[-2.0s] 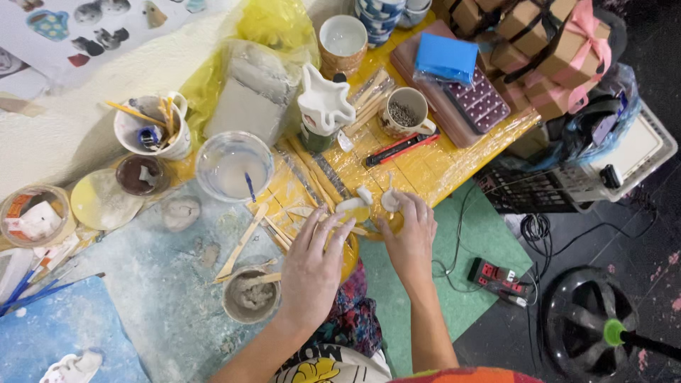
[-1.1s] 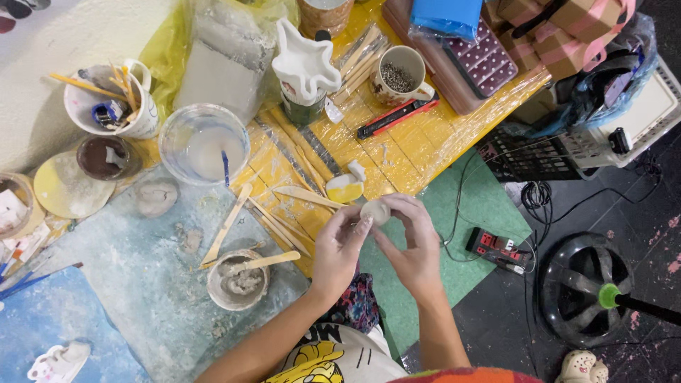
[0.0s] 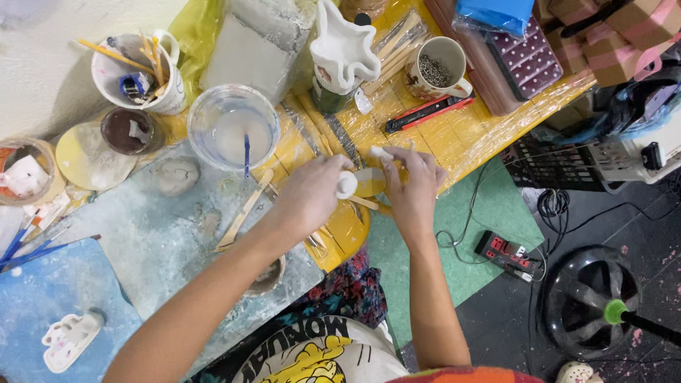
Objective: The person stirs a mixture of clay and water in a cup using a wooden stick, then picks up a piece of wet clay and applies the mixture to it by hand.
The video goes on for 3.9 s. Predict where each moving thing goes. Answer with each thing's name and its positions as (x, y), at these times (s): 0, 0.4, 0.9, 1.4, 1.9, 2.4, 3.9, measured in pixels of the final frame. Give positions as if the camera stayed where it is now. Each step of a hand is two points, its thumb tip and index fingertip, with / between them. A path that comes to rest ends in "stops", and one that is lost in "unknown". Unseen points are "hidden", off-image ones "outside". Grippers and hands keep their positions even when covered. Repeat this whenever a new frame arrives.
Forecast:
ball of gray clay: (177, 174) (177, 174) (177, 174) (177, 174) (177, 174) (174, 174) (160, 215)
miniature clay cup: (345, 185) (368, 155) (367, 144) stops
small pale molded clay piece: (380, 154) (382, 148) (387, 141) (391, 135) stops
left hand: (333, 184)/(345, 169) (354, 152)/(353, 131) (363, 173)/(349, 164) (225, 238)/(213, 225) (162, 230)/(109, 212) (200, 185)/(151, 160) (214, 207)/(213, 191)
right hand: (384, 164)/(388, 151) (380, 174)/(384, 149) (369, 169)/(377, 155) (264, 223)/(246, 210) (210, 255)/(183, 221) (215, 261)/(182, 233) (212, 220)/(180, 180)

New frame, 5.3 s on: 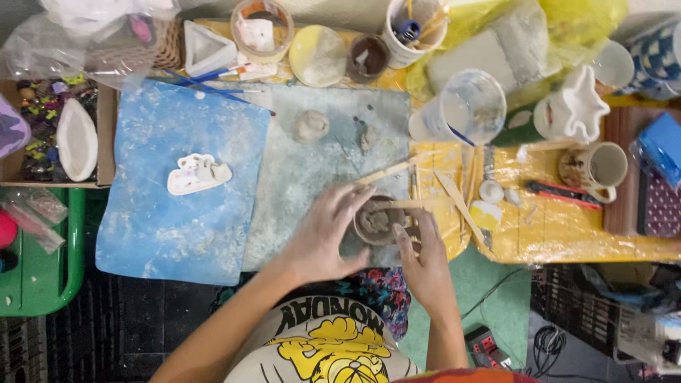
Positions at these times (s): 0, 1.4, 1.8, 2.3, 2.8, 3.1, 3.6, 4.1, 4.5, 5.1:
cup of clay slip with wooden stick: (379, 220) (244, 228) (239, 223) (252, 212) (276, 205) (303, 204) (311, 210) (299, 202) (301, 205) (291, 199)
ball of gray clay: (311, 126) (302, 130) (399, 174) (392, 168) (384, 162) stops
small scrap of wet clay: (367, 137) (367, 137) (367, 137) (367, 137) (367, 157) (346, 193) (288, 203) (273, 208) (275, 209) (266, 203)
left hand: (368, 254)/(367, 192) (263, 245)/(197, 206) (262, 233)/(195, 191) (276, 223)/(216, 181) (299, 219)/(242, 172) (321, 227)/(273, 170) (324, 232)/(282, 176) (313, 223)/(263, 170) (309, 227)/(266, 170) (308, 218)/(257, 163)
right hand: (400, 233)/(405, 213) (309, 149)/(318, 120) (402, 193)/(423, 169) (388, 169)/(392, 155) (358, 164)/(364, 144) (351, 200)/(345, 180) (315, 234)/(287, 198) (351, 144)/(353, 139) (307, 98)/(325, 70) (336, 105)/(325, 86)

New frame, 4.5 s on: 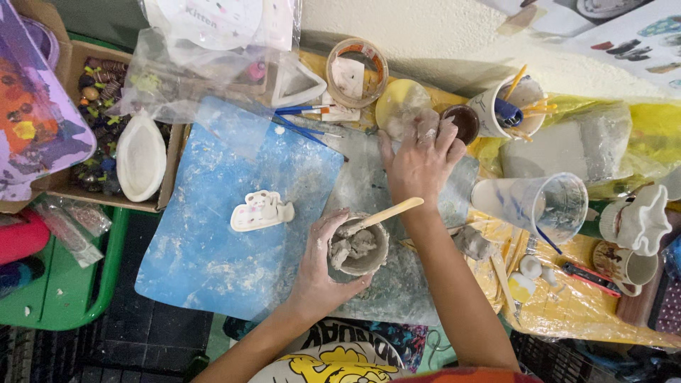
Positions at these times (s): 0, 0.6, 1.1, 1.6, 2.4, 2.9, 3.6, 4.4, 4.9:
cup of clay slip with wooden stick: (356, 246) (353, 238) (342, 232) (320, 238) (322, 238) (315, 241) (315, 242) (302, 241) (295, 240)
small scrap of wet clay: (340, 253) (336, 247) (323, 242) (302, 249) (304, 249) (298, 253) (298, 253) (285, 255) (277, 254)
flat wooden scraping tool: (464, 242) (464, 242) (464, 242) (450, 241) (386, 292) (396, 247) (406, 236) (381, 236) (353, 291)
left hand: (369, 275)/(345, 215) (371, 267)/(341, 210) (355, 257)/(328, 205) (339, 260)/(301, 211) (342, 261)/(304, 211) (336, 263)/(296, 214) (336, 264)/(294, 215) (327, 264)/(279, 217) (319, 261)/(272, 215)
right hand: (384, 138)/(411, 118) (425, 162)/(422, 143) (450, 263)/(450, 242) (433, 226)/(438, 220) (403, 328)/(386, 301) (394, 259)/(390, 241) (408, 250)/(403, 230) (387, 258)/(383, 235) (364, 321)/(351, 291)

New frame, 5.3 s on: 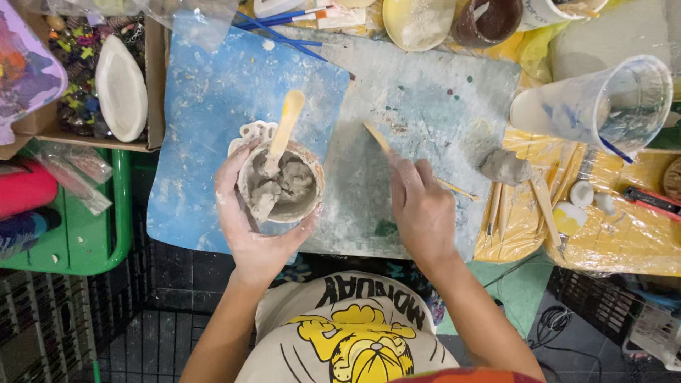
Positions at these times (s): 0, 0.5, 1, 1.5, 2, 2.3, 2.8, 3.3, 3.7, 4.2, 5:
cup of clay slip with wooden stick: (281, 182) (279, 182) (285, 188) (287, 191) (297, 191) (296, 191) (297, 192) (296, 194) (304, 191) (320, 198) (313, 193)
small scrap of wet clay: (264, 199) (260, 201) (266, 207) (268, 209) (276, 209) (274, 209) (275, 208) (275, 210) (283, 205) (301, 209) (295, 207)
flat wooden scraping tool: (379, 139) (332, 202) (361, 138) (337, 169) (356, 121) (382, 125) (337, 137) (365, 102) (365, 177) (388, 116) (394, 143)
left hand: (316, 204)/(244, 153) (316, 210)/(239, 152) (320, 215)/(246, 159) (321, 218)/(250, 159) (331, 222)/(260, 158) (329, 222)/(259, 157) (332, 221)/(258, 157) (329, 222)/(260, 159) (335, 220)/(271, 155) (346, 225)/(292, 164) (338, 222)/(282, 162)
right hand: (391, 173)/(390, 152) (350, 247)/(342, 212) (370, 183)/(372, 153) (346, 210)/(348, 180) (361, 163)/(362, 138) (386, 165)/(387, 144) (345, 191)/(344, 151) (363, 151)/(373, 115) (386, 216)/(387, 181) (409, 154)/(402, 128) (413, 172)/(406, 159)

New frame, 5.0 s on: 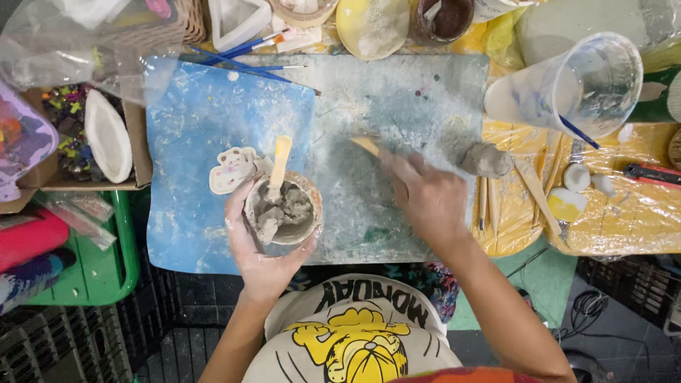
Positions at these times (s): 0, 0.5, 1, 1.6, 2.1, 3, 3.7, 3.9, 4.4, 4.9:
cup of clay slip with wooden stick: (283, 207) (266, 204) (287, 221) (322, 222) (331, 216) (357, 221) (364, 218) stops
small scrap of wet clay: (268, 222) (253, 219) (274, 233) (305, 234) (314, 225) (340, 231) stops
flat wooden scraping tool: (368, 147) (335, 237) (385, 204) (394, 150) (399, 256) (418, 258) (432, 185) (429, 187) (483, 203) (424, 228)
thin yellow needle tool: (429, 182) (429, 182) (429, 182) (429, 182) (429, 182) (429, 182) (429, 182) (453, 184) (499, 187) (498, 184)
left hand: (315, 231)/(249, 182) (304, 224)/(232, 180) (316, 242)/(259, 196) (343, 244)/(296, 194) (347, 237)/(305, 188) (367, 240)/(328, 198) (334, 249)/(307, 231) (324, 244)/(305, 229) (328, 242)/(310, 222) (314, 232)/(290, 211)
right hand: (391, 173)/(382, 161) (367, 264)/(348, 239) (412, 230)/(408, 216) (419, 179)/(413, 165) (425, 281)/(416, 258) (440, 283)/(433, 265) (432, 202)/(445, 184) (437, 201)/(449, 185) (490, 231)/(511, 224) (446, 253)/(443, 235)

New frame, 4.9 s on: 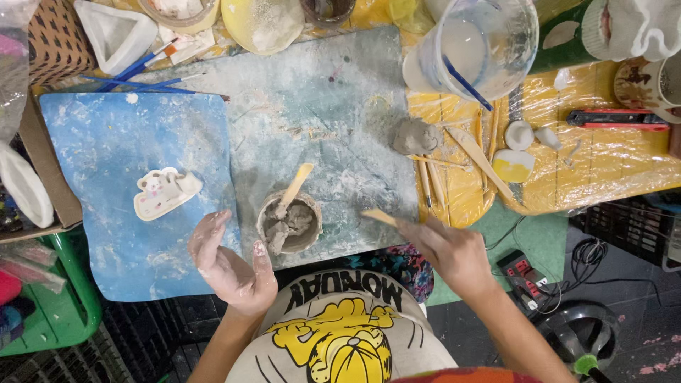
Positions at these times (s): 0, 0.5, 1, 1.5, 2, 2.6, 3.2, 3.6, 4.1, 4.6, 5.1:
ball of gray clay: (416, 136) (416, 136) (416, 136) (416, 136) (416, 136) (421, 141) (398, 180) (204, 242) (196, 229) (192, 222) (187, 238)
flat wooden scraping tool: (382, 218) (365, 159) (407, 226) (412, 239) (379, 168) (425, 222) (389, 179) (363, 148) (384, 150) (410, 116) (365, 113)
left hand: (257, 242)/(220, 227) (246, 247)/(201, 232) (240, 236)/(195, 222) (226, 231)/(178, 217) (226, 242)/(179, 227) (425, 180)/(424, 134) (407, 203)/(384, 154) (180, 244)/(214, 224) (184, 210)/(196, 231) (199, 208)/(213, 209) (186, 210)/(194, 240)
right hand: (408, 240)/(401, 223) (389, 183)/(389, 171) (433, 236)/(434, 227) (442, 262)/(429, 243) (407, 190)/(398, 175) (433, 242)/(428, 217) (410, 220)/(409, 202) (375, 183)/(372, 158) (396, 183)/(397, 162) (424, 150)/(423, 127) (383, 149)/(375, 127)

